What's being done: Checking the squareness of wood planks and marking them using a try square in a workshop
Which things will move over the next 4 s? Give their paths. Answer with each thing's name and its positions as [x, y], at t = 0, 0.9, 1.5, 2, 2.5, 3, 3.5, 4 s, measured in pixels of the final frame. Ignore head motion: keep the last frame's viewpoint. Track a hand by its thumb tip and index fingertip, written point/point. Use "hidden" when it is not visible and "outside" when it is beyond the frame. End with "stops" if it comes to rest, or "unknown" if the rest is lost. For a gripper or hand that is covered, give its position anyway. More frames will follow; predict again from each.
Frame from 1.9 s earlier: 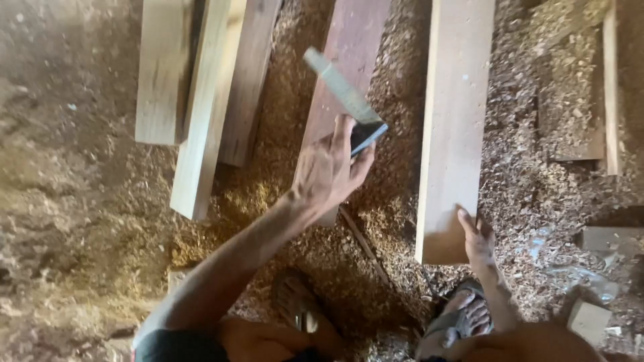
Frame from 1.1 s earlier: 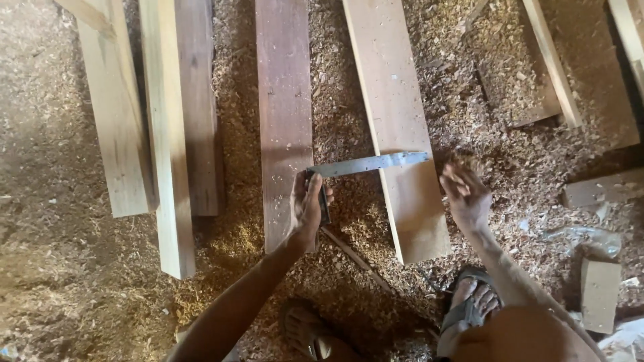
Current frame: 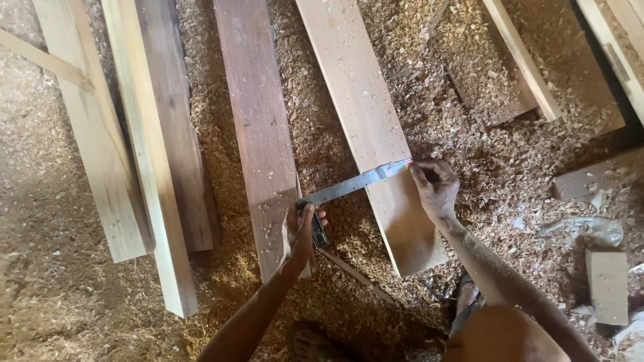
metal try square with black handle: [337, 190] [335, 192] [336, 187] [336, 187] [272, 149] [295, 145] [390, 179] [393, 183]
wide light tan plank: [370, 131] [370, 131] [370, 131] [370, 131] [371, 140] [434, 146] [445, 164] [429, 121]
left hand: [308, 202]/[310, 203] [308, 201]/[309, 205] [308, 199]/[305, 198] [308, 197]/[304, 197] [247, 168]/[251, 169] [267, 172]/[271, 164] [356, 189]/[357, 189] [361, 190]/[363, 190]
right hand: [410, 169]/[415, 167] [409, 167]/[415, 166] [408, 166]/[412, 163] [407, 164]/[411, 163] [381, 231]/[379, 191] [487, 211]/[498, 180] [479, 188]/[490, 161] [478, 187]/[479, 159]

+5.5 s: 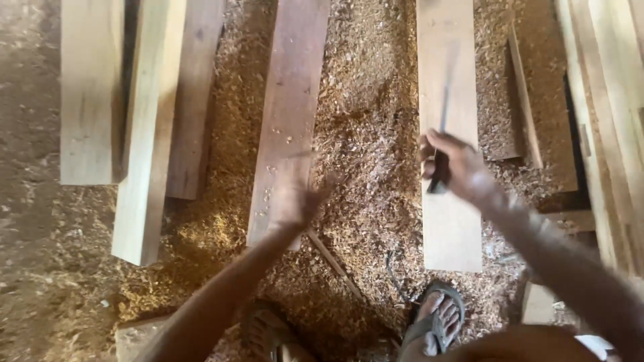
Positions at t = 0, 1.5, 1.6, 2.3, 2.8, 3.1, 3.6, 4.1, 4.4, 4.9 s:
metal try square with black handle: [444, 123] [470, 98] [476, 93] [482, 95] [456, 142] [462, 141] [517, 92] [455, 134] [424, 115] [408, 120]
purplish-grey plank: [289, 119] [377, 128] [386, 128] [372, 128] [384, 127] [415, 115] [437, 136] [426, 159] stops
reddish-pink plank: hidden [299, 120] [299, 120] [299, 120] [299, 120] [299, 120] [299, 120] [299, 120] [287, 175] [293, 147]
left hand: [341, 180]/[319, 154] [385, 250]/[365, 237] [391, 247]/[375, 230] [379, 199]/[356, 196] [384, 237]/[363, 223] [426, 249]/[404, 215] [517, 262]/[494, 207] [304, 227]/[269, 190] [299, 227]/[271, 187] [288, 234]/[276, 212]
right hand: [427, 131]/[421, 139] [448, 102]/[452, 115] [457, 97]/[454, 108] [458, 108]/[455, 116] [435, 97]/[426, 107] [452, 90]/[439, 101] [488, 106]/[494, 107] [428, 126]/[427, 131] [423, 130]/[424, 129] [406, 137]/[416, 137]

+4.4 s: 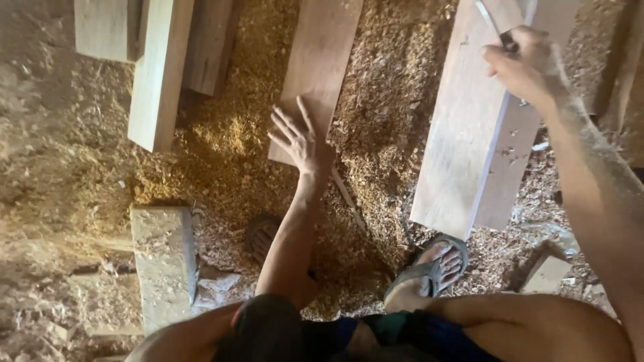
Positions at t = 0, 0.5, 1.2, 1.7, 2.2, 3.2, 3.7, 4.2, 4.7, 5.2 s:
metal try square with black handle: [498, 33] [476, 37] [478, 32] [519, 82] [521, 18] [500, 65] [459, 39] [388, 121] [342, 116] [359, 128]
purplish-grey plank: [467, 116] [467, 116] [467, 116] [467, 116] [467, 116] [417, 59] [412, 114] stops
reddish-pink plank: [316, 76] [329, 39] outside outside outside [350, 15] [350, 15] [350, 15] [290, 77] [272, 87]
left hand: [318, 148]/[295, 97] [305, 151]/[296, 125] [305, 160]/[295, 140] [321, 147]/[294, 99] [356, 149]/[336, 97] [370, 180]/[373, 178] [439, 143]/[392, 111] [359, 128]/[351, 110] [314, 115]/[308, 103] [331, 126]/[322, 115]
right hand: [490, 55]/[492, 54] [466, 60]/[477, 64] [493, 45]/[476, 60] [506, 33]/[514, 49] [495, 54]/[520, 39] outside/[469, 20] [455, 41]/[440, 50] [454, 131]/[464, 134] [413, 174]/[438, 147] [412, 167]/[428, 143]

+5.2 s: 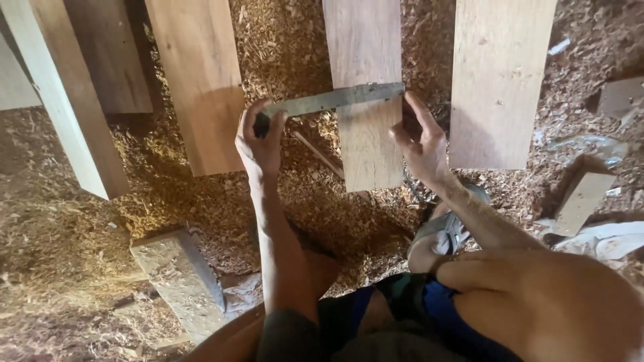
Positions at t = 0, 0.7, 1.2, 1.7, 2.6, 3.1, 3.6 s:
metal try square with black handle: [317, 103] [311, 106] [313, 107] [331, 71] [385, 34] outside hidden
purplish-grey plank: [367, 90] [367, 90] [367, 90] [365, 36] [588, 76] hidden outside
left hand: [283, 113]/[270, 102] [283, 112]/[271, 105] [281, 113]/[270, 104] [283, 88]/[300, 101] [334, 51]/[349, 64] [275, 59]/[289, 42] unknown
right hand: [395, 126]/[406, 92] [393, 126]/[404, 94] [392, 125]/[403, 95] [379, 127]/[389, 130] [593, 206]/[619, 173] [590, 5]/outside outside

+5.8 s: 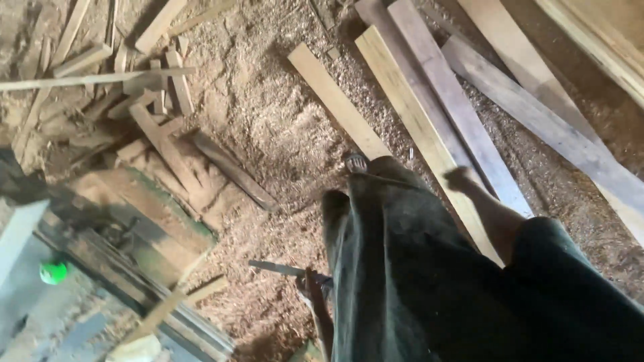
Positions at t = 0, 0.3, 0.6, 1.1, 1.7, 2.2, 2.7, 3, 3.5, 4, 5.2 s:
metal try square with black handle: [287, 270] [259, 209] [171, 113] outside outside outside [414, 5] [420, 2] [403, 8] [405, 6] outside
reddish-pink plank: [458, 106] [458, 106] [458, 106] [458, 106] [458, 106] [458, 106] [414, 12] [417, 5] [408, 2] [408, 4] [405, 10]
left hand: [309, 267]/[302, 268] [268, 220]/[261, 224] [188, 123]/[181, 123] outside outside outside outside outside outside outside outside
right hand: [444, 175]/[450, 180] [333, 113]/[329, 105] [336, 76]/[337, 79] [292, 47]/[295, 51] outside outside outside [388, 0]/[391, 5] [382, 15]/[384, 18] outside/[396, 16] [385, 4]/[386, 16]

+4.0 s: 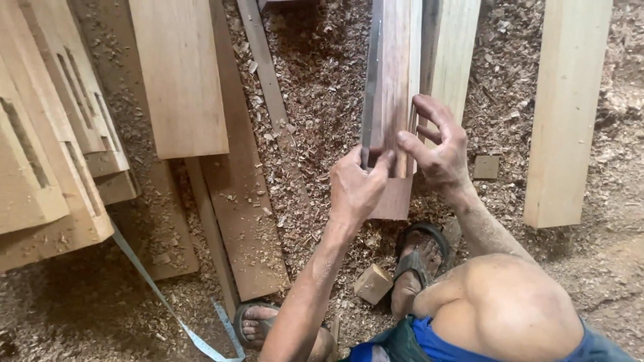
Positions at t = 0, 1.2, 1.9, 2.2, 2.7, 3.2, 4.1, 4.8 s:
metal try square with black handle: [369, 106] [301, 131] [326, 132] [329, 133] [330, 135] [328, 134] [371, 177] [335, 140]
reddish-pink plank: [397, 85] [364, 105] [359, 104] stops
left hand: [393, 156]/[389, 158] [292, 124]/[288, 142] [309, 131]/[318, 122] [315, 132]/[323, 121] [316, 133]/[323, 125] [312, 135]/[319, 128] [349, 173]/[356, 173] outside
right hand: [398, 134]/[415, 95] [379, 155]/[395, 129] [378, 156]/[394, 129] [376, 156]/[392, 130] [378, 153]/[391, 131] [375, 153]/[389, 129] [384, 164]/[391, 140] [377, 167]/[389, 140]

